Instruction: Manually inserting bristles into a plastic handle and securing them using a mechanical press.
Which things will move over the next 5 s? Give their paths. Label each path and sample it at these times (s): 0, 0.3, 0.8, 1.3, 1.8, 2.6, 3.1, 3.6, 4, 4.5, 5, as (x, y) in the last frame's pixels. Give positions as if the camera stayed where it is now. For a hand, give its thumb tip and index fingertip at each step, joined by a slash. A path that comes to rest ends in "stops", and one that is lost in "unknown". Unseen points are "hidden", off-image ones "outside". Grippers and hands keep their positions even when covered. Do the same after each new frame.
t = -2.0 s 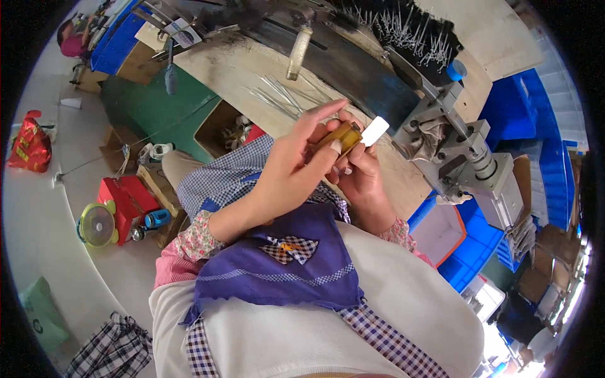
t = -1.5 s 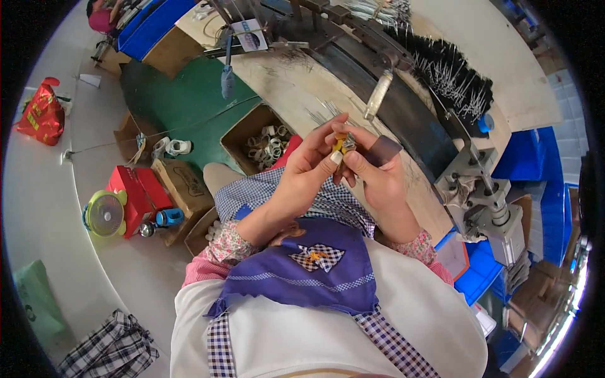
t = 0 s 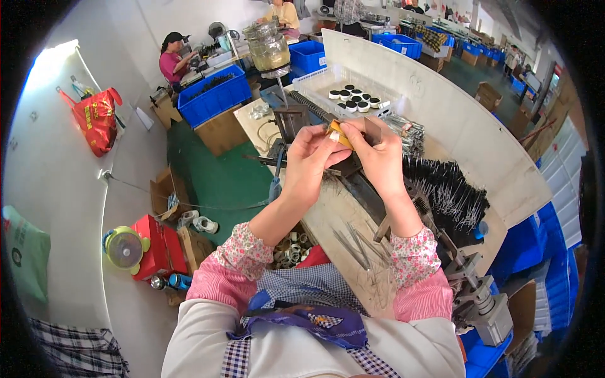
yellow bristle holder: (340, 134) (341, 135) (337, 132) (338, 125) (337, 126) (337, 125) (339, 127) (333, 123) (332, 132) (338, 139) (342, 142)
flat metal plate: (372, 131) (374, 134) (372, 132) (380, 127) (376, 131) (375, 132) (379, 133) (383, 138) (383, 152) hidden hidden
right hand: (347, 129)/(345, 124) (348, 131)/(347, 124) (349, 129)/(347, 120) (353, 125)/(350, 121) (353, 126)/(352, 119) (351, 123)/(351, 115) (352, 123)/(351, 114) (348, 130)/(347, 114) (350, 138)/(349, 121) (352, 149)/(352, 132) (360, 154)/(358, 134)

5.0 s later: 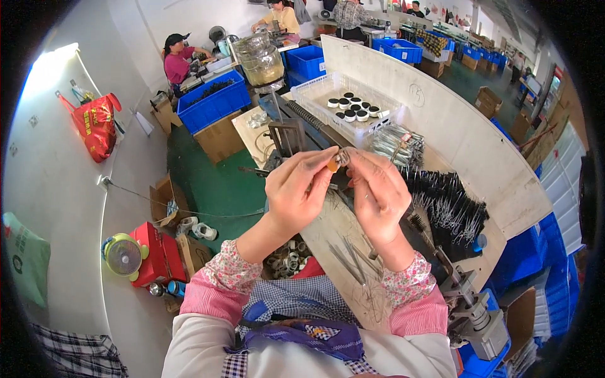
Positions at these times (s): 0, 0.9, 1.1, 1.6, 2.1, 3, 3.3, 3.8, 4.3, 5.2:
yellow bristle holder: (337, 162) (347, 176) (347, 178) (335, 168) (336, 175) (370, 291) (358, 309) (357, 311) (361, 305) (407, 251)
flat metal plate: hidden (395, 177) (392, 178) (407, 211) (394, 216) (391, 300) (379, 316) (379, 316) (382, 314) hidden
silver clamp lever handle: (378, 245) (378, 245) (378, 245) (378, 245) (378, 245) (378, 245) (375, 231) (375, 225) (377, 217) (387, 220)
left hand: (329, 166)/(333, 151) (343, 179)/(347, 154) (344, 182)/(345, 157) (316, 168)/(324, 153) (319, 176)/(328, 156) (365, 276)/(374, 267) (372, 226)/(371, 224) (383, 224)/(374, 232) (387, 218)/(379, 223) (398, 225)/(388, 230)
right hand: (355, 172)/(353, 153) (361, 163)/(358, 160) (359, 165)/(356, 162) (377, 193)/(377, 189) (365, 203)/(364, 197) (376, 293)/(375, 287) (368, 311)/(365, 309) (369, 313)/(362, 310) (374, 313)/(373, 304) (411, 252)/(416, 248)

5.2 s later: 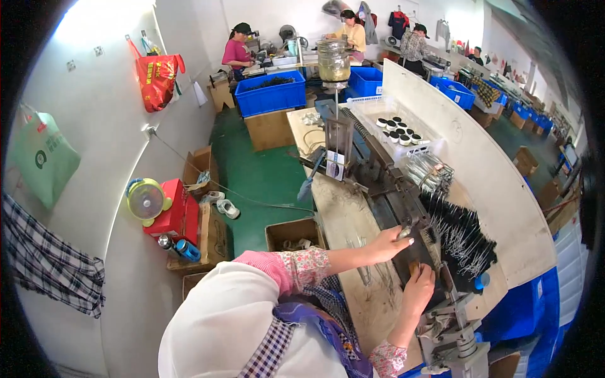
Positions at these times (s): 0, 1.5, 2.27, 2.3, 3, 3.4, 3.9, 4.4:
flat metal plate: hidden (436, 255) (476, 241) (475, 242) (372, 322) (399, 320) (459, 304) (444, 240)
silver clamp lever handle: (404, 233) (414, 231) (384, 196) stops
wire brush stem: hidden hidden hidden hidden hidden hidden (433, 265) (437, 218)
black twisted-wire brush: hidden (432, 236) (469, 255) (467, 257) hidden hidden hidden hidden
left hand: (412, 239)/(402, 242) (423, 233)/(406, 239) (358, 230)/(353, 238) (356, 229)/(352, 237) (348, 283)/(375, 273) (386, 287)/(410, 285) (421, 253)/(420, 255) (428, 211)/(432, 210)
right hand: (418, 269)/(423, 267) (440, 263)/(442, 256) (469, 251)/(467, 259) (469, 253)/(468, 260) (367, 320)/(380, 322) (398, 325)/(405, 320) (457, 291)/(464, 284) (436, 238)/(442, 231)

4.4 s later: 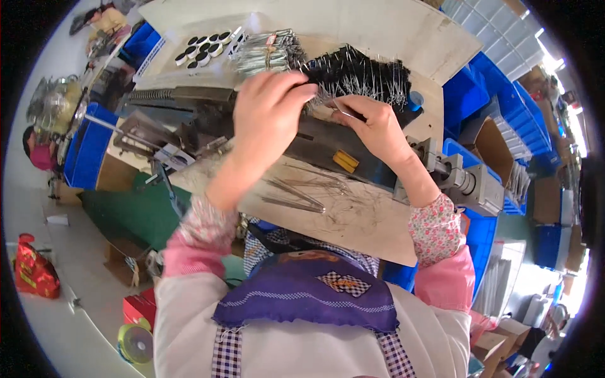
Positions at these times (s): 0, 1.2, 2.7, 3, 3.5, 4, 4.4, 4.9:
yellow bristle holder: (345, 161) (342, 162) hidden (353, 195) (357, 195) (349, 194) (350, 198) (349, 203)
flat metal plate: (349, 111) (354, 179) hidden (357, 196) (358, 189) (359, 182) (359, 186) (359, 191)
wire brush stem: (320, 100) hidden (329, 125) (341, 125) (353, 128) (346, 125) stops
left hand: (303, 103)/(307, 99) (197, 192)/(168, 175) (365, 151)/(365, 170) (340, 125)/(344, 143) (347, 121)/(354, 139) (340, 121)/(350, 140) stops
right hand: (337, 116)/(337, 104) (354, 178)/(350, 161) (348, 167)/(354, 153) (366, 196)/(369, 191) (353, 189)/(355, 189) (348, 190)/(345, 190) (348, 193)/(344, 194) (348, 192)/(345, 196)

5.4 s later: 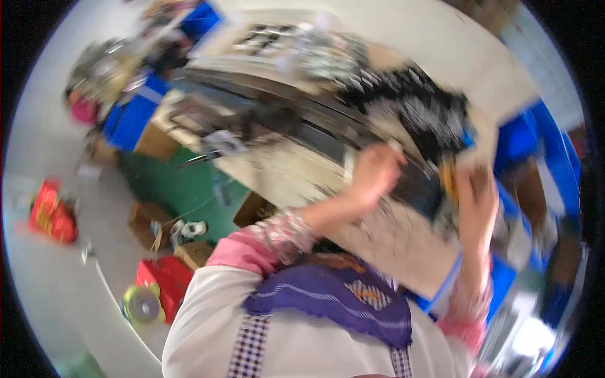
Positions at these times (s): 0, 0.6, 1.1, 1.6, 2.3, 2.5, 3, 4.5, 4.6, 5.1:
yellow bristle holder: (447, 178) (418, 161) (413, 154) (409, 152) (399, 146) (398, 147) (399, 145) (397, 143) (396, 144) (406, 157)
flat metal plate: (418, 188) (428, 141) (433, 134) (394, 167) (410, 149) (405, 145) (409, 134) (411, 141) (408, 143) (400, 198)
left hand: (398, 154)/(402, 164) (407, 152)/(410, 168) (402, 147)/(417, 163) (375, 138)/(426, 158) (367, 131)/(411, 145) (369, 128)/(411, 146) (363, 131)/(406, 145) (360, 130)/(399, 146) (362, 130)/(400, 145) (393, 148)/(403, 152)
right hand: (455, 174)/(456, 170) (417, 154)/(414, 154) (420, 147)/(413, 145) (421, 179)/(415, 154) (427, 156)/(424, 150) (422, 151)/(420, 147) (426, 142)/(425, 138) (419, 163)/(422, 142) (416, 170)/(417, 147) (418, 199)/(419, 185)

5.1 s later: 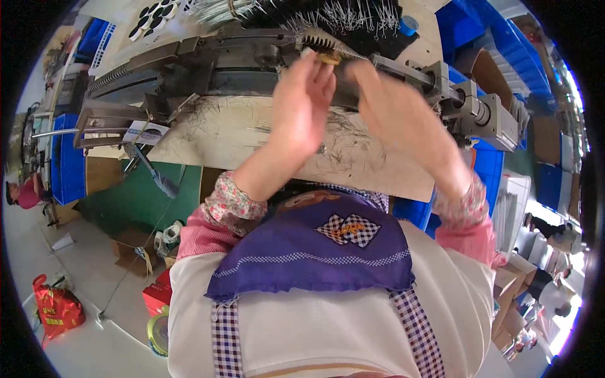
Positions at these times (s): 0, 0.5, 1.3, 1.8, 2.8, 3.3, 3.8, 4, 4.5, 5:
yellow bristle holder: (327, 57) (346, 86) stops
flat metal plate: (341, 105) (351, 149) (398, 144) (409, 77) outside (344, 38) (332, 48) (309, 68) (311, 52) hidden
silver clamp lever handle: (281, 92) (281, 92) (281, 92) (317, 80) (215, 91) (215, 91) (215, 91) (215, 91) (281, 100) (297, 99)
wire brush stem: (320, 43) (320, 43) hidden hidden (399, 9) hidden hidden hidden hidden hidden
wire brush stem: hidden hidden hidden hidden (345, 103) (322, 42) (302, 41) (294, 42) hidden hidden
left hand: (306, 53)/(321, 53) (245, 170)/(241, 143) (361, 176)/(364, 153) (331, 86)/(338, 96) (337, 109)/(333, 114) (298, 45)/(301, 46) (296, 127)/(304, 126) (279, 113)/(291, 113) (308, 93)/(305, 96) (131, 196)/(124, 196)
right hand: (364, 97)/(357, 82) (352, 151)/(352, 139) (396, 137)/(373, 125) (368, 60)/(355, 47) (394, 11)/(403, 15) (334, 50)/(333, 42) (324, 53)/(321, 45) (327, 56)/(321, 52) (320, 56)/(319, 53) (353, 84)/(345, 69)

